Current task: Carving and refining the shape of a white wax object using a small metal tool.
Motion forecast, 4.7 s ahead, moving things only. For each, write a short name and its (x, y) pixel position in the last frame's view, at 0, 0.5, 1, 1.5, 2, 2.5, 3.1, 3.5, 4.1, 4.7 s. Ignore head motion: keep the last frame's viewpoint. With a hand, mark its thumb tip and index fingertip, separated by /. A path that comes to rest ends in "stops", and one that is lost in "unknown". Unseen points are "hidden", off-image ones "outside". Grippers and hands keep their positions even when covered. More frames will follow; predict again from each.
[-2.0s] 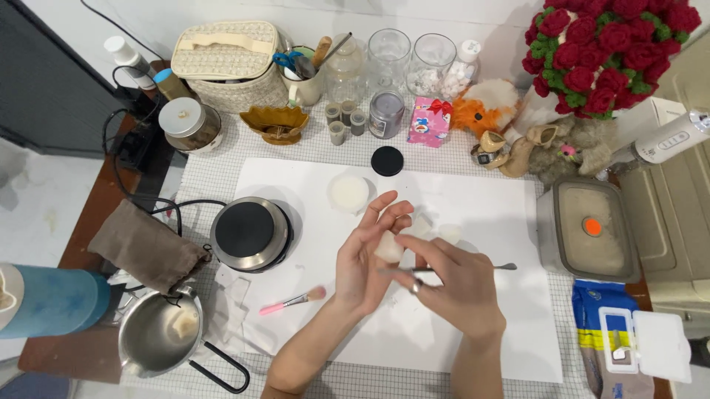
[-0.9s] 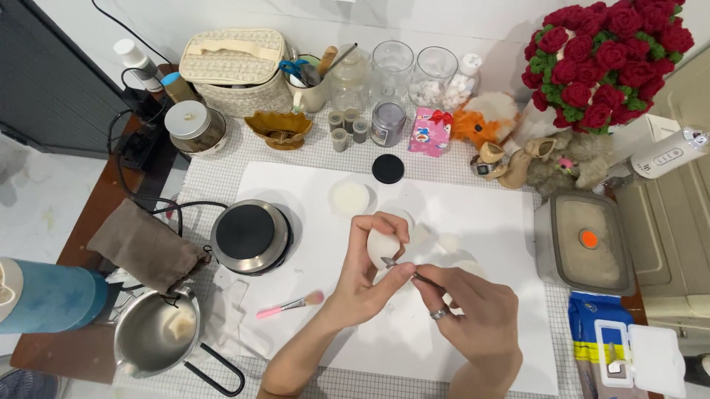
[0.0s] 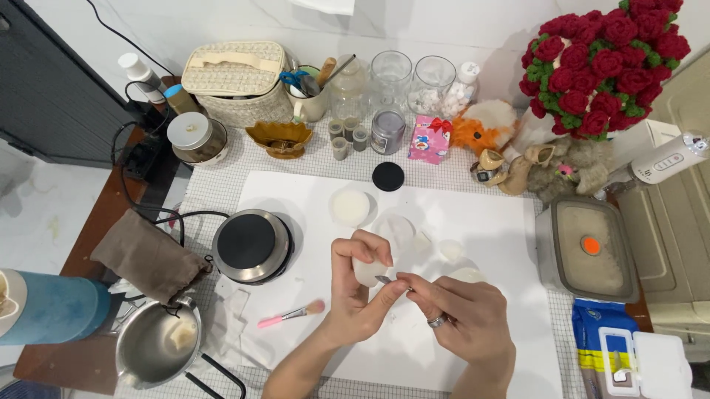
white wax piece: (369, 269) (360, 275) (356, 265) (357, 280) (355, 269) (363, 277) (364, 273) (357, 279) (356, 270) (365, 245)
thin metal carving tool: (427, 295) (422, 289) (417, 291) (421, 291) (418, 281) (424, 289) (423, 292) (421, 287) stops
left hand: (401, 279)/(370, 264) (395, 274)/(362, 268) (390, 271)/(357, 255) (393, 278)/(365, 273) (392, 272)/(360, 261) (394, 280)/(376, 264) (391, 289)/(371, 246) (390, 280)/(366, 256) (382, 269)/(368, 257) (349, 251)/(379, 235)
right hand: (417, 289)/(407, 279) (413, 281)/(402, 275) (416, 277)/(398, 275) (411, 281)/(401, 275) (409, 268)/(400, 263) (413, 282)/(404, 276) (416, 280)/(400, 278) (426, 273)/(402, 277) (408, 270)/(402, 268) (420, 278)/(404, 266)

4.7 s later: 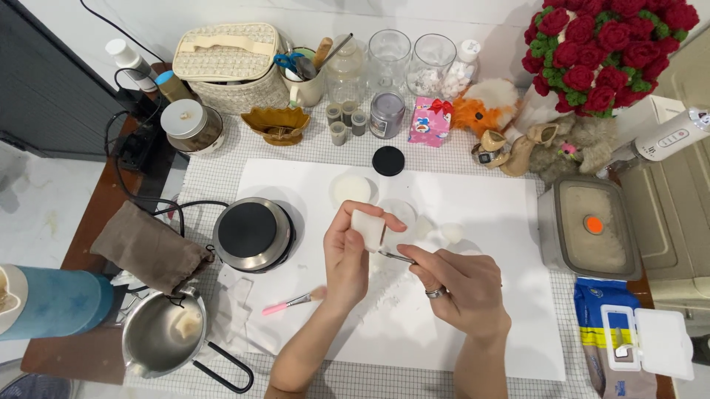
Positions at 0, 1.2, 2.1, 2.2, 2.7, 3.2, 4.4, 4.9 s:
white wax piece: (367, 228) (373, 250) (348, 246) (351, 246) (342, 238) (354, 241) (354, 245) (355, 253)
thin metal carving tool: (427, 265) (434, 261) (403, 270) (420, 268) (395, 265) (412, 258) (419, 270) (417, 262)
left hand: (351, 234)/(380, 218) (367, 264)/(394, 241) (329, 232)/(362, 242) (331, 234)/(364, 241) (324, 221)/(353, 237) (337, 217)/(368, 238) (348, 216)/(370, 245) (349, 225)/(371, 252)
right hand: (423, 261)/(406, 249) (426, 256)/(415, 258) (388, 266)/(378, 267) (404, 261)/(391, 258) (381, 257)/(375, 259) (403, 247)/(391, 246) (385, 262)/(379, 261) (417, 267)/(403, 269)

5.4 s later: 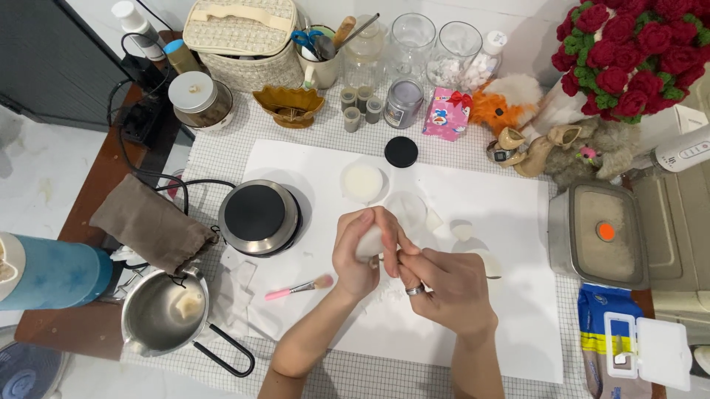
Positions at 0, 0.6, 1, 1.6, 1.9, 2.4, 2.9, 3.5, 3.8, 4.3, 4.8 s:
white wax piece: (371, 242) (375, 244) (364, 238) (355, 238) (355, 238) (367, 235) (377, 223) (391, 209) (389, 209) (383, 224) (406, 217)
thin metal carving tool: (435, 266) (445, 254) (427, 261) (419, 259) (415, 269) (427, 264) (460, 257) (479, 261) (475, 257) (468, 263) (477, 262)
left hand: (372, 215)/(390, 247) (376, 214)/(404, 248) (361, 206)/(383, 237) (351, 207)/(375, 238) (346, 204)/(369, 235) (355, 204)/(383, 234) (379, 235)/(385, 215) (378, 200)/(404, 192) (403, 215)/(404, 178) (391, 203)/(410, 224) (418, 236)/(420, 199)
right hand: (415, 258)/(401, 264) (429, 247)/(425, 256) (428, 262)/(420, 275) (410, 251)/(398, 256) (390, 263)/(401, 277) (424, 263)/(407, 268) (437, 253)/(426, 246) (423, 253)/(426, 260) (422, 243)/(417, 243) (405, 251)/(406, 257) (443, 248)/(433, 241)

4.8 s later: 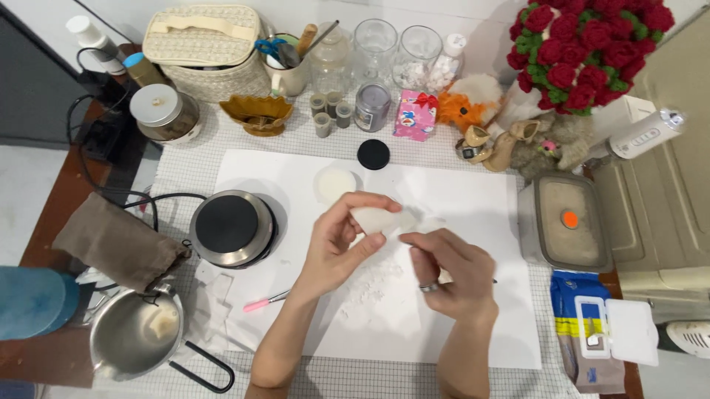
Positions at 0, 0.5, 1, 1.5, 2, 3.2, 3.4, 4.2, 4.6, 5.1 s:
white wax piece: (374, 219) (374, 238) (378, 239) (378, 251) (378, 241) (373, 244) (373, 247) (367, 250) (371, 246) (373, 248)
thin metal carving tool: (446, 258) (436, 268) (424, 267) (429, 265) (423, 264) (423, 266) (424, 264) (421, 258) (418, 262) (418, 268)
left hand: (386, 237)/(387, 201) (363, 251)/(395, 226) (398, 262)/(398, 224) (401, 256)/(397, 245) (395, 254)/(397, 218) (393, 252)/(387, 233) (390, 254)/(388, 234) (388, 248)/(383, 240) (388, 252)/(385, 236) (387, 256)/(386, 234)
right hand: (413, 247)/(403, 241) (423, 257)/(421, 259) (409, 256)/(403, 253) (442, 264)/(408, 252) (414, 255)/(402, 254) (411, 255)/(404, 254) (416, 253)/(403, 254) (407, 252)/(396, 248) (407, 256)/(396, 253) (402, 257)/(396, 262)

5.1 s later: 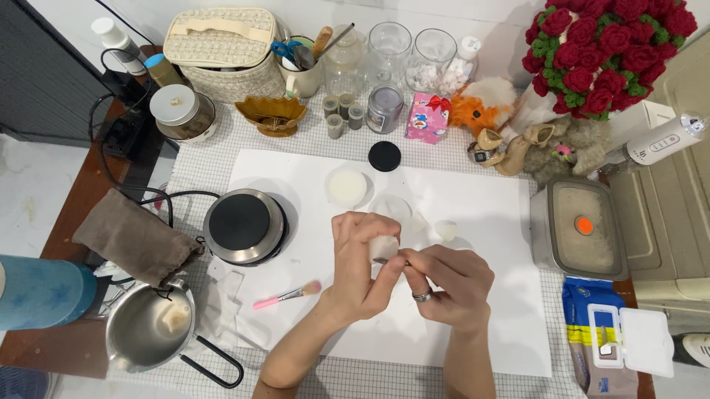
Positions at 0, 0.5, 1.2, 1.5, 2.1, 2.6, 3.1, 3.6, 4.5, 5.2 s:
white wax piece: (383, 248) (375, 259) (374, 261) (370, 260) (363, 248) (366, 250) (367, 240) (390, 248) (379, 232) (378, 239)
thin metal carving tool: (427, 269) (428, 263) (428, 263) (426, 261) (456, 257) (471, 266) (478, 270) (463, 265) (442, 260) (446, 252)
left hand: (396, 256)/(395, 234) (396, 251)/(393, 247) (402, 260)/(396, 246) (400, 252)/(393, 249) (396, 245)/(398, 231) (386, 227)/(383, 238) (401, 249)/(402, 240) (395, 256)/(422, 240) (398, 244)/(397, 221) (405, 237)/(398, 231)
right hand: (411, 258)/(405, 263) (413, 256)/(403, 252) (407, 256)/(400, 257) (405, 250)/(399, 249) (433, 237)/(431, 239) (434, 251)/(435, 244) (451, 255)/(447, 248) (440, 250)/(432, 250) (412, 252)/(404, 257) (416, 244)/(410, 249)

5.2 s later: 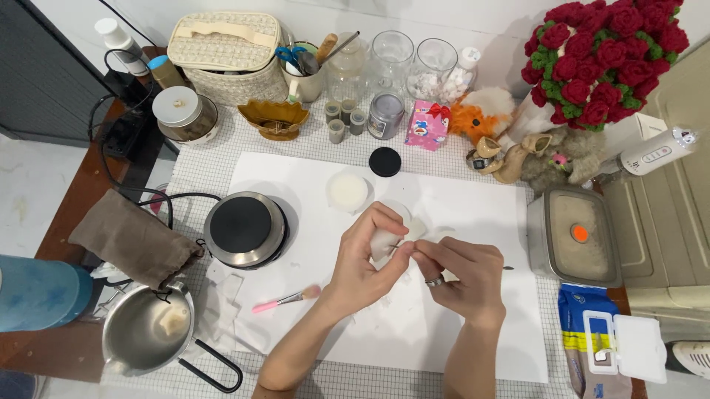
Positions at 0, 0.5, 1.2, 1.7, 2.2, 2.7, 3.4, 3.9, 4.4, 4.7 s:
white wax piece: (384, 243) (381, 242) (394, 240) (387, 244) (391, 246) (391, 256) (390, 237) (389, 253) (395, 244) (391, 255)
thin metal carving tool: (449, 256) (453, 268) (443, 263) (446, 277) (454, 272) (460, 270) (452, 267) stops
left hand: (410, 241)/(404, 235) (417, 262)/(403, 231) (405, 262)/(409, 226) (410, 268)/(413, 226) (419, 265)/(417, 234) (421, 262)/(418, 251) (415, 254)/(409, 219) (420, 256)/(415, 249) (419, 255)/(420, 218) (424, 258)/(424, 242)
right hand: (420, 247)/(414, 253) (422, 260)/(423, 267) (443, 265)/(427, 250) (423, 272)/(411, 265) (430, 263)/(418, 261) (434, 257)/(424, 257) (425, 253)/(417, 255) (440, 250)/(424, 252) (426, 256)/(421, 259) (426, 257)/(422, 257)

